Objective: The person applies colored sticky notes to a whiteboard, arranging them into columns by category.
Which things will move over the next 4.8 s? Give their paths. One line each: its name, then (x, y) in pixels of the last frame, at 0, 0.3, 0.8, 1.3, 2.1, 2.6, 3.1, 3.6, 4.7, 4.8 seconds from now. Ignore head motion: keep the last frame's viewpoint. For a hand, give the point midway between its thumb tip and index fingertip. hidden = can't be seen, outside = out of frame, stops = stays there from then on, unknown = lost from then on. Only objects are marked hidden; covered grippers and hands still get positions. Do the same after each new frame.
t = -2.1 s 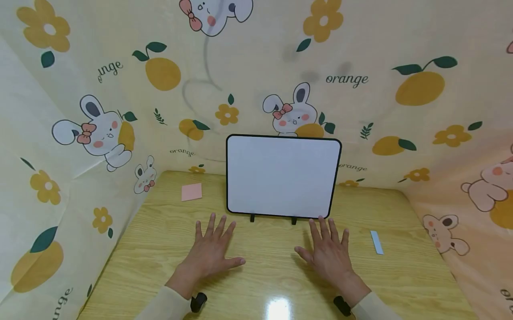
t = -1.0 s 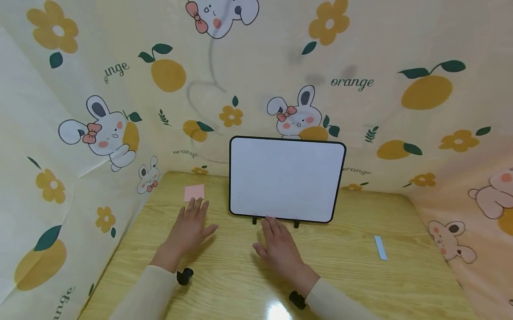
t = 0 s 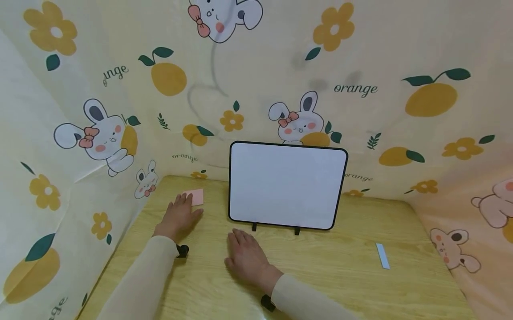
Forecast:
pink sticky note pad: (195, 196) (194, 197) (196, 204) (211, 227) (250, 247) (271, 255) (272, 258) stops
left hand: (201, 201) (201, 203) (203, 215) (216, 240) (254, 261) (273, 271) (270, 268) (270, 268) unknown
right hand: (234, 244) (235, 246) (235, 246) (240, 247) (259, 263) (281, 269) (284, 273) (282, 270) (280, 266) (281, 266)

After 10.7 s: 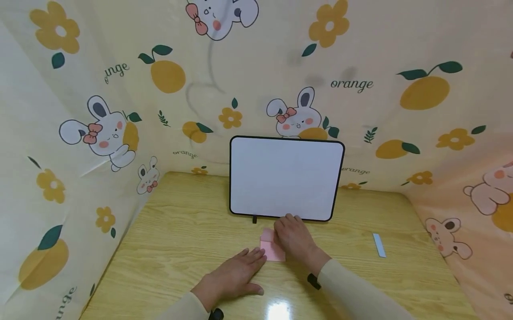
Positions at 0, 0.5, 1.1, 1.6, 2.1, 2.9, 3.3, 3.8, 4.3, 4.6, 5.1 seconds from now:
pink sticky note: (269, 235) (271, 231) (274, 228) (277, 195) (267, 176) (263, 167) (262, 168) (261, 171) (260, 171) (263, 171) (265, 171)
right hand: (283, 231) (285, 226) (290, 223) (289, 200) (280, 183) (275, 175) (273, 175) (269, 178) (264, 175) (274, 176) unknown

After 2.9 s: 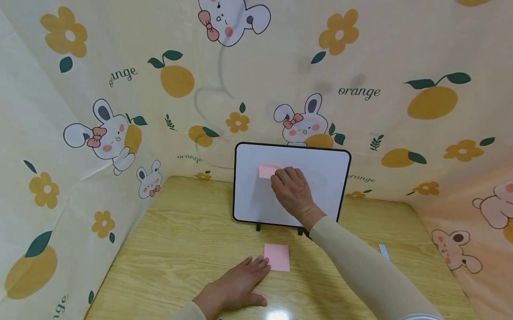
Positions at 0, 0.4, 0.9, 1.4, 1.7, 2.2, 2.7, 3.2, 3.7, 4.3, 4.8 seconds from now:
right hand: (281, 180) (279, 180) (274, 183) (270, 180) (279, 180) unknown

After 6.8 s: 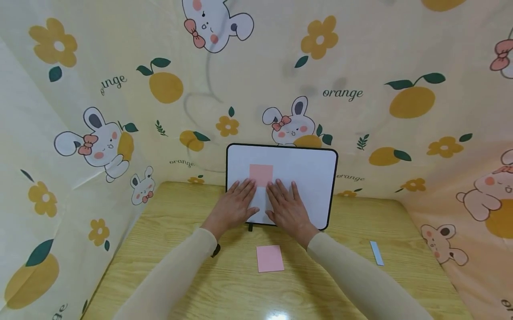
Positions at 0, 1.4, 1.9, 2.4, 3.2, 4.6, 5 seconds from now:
left hand: (261, 198) (269, 265) unknown
right hand: (272, 200) (280, 265) (279, 270) (278, 273) (279, 270) (281, 261) (281, 262)

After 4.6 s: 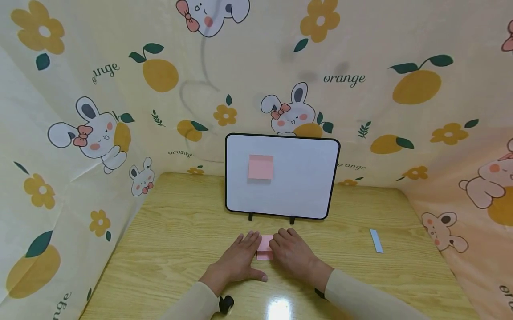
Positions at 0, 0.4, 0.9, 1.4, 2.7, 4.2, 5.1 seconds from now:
pink sticky note: (266, 243) (266, 243) (265, 240) (265, 240) (266, 230) (264, 199) (255, 188)
left hand: (269, 256) (269, 255) (260, 256) (266, 269) unknown
right hand: (281, 249) (281, 250) (280, 246) (281, 244) (282, 225) (280, 206) (270, 194)

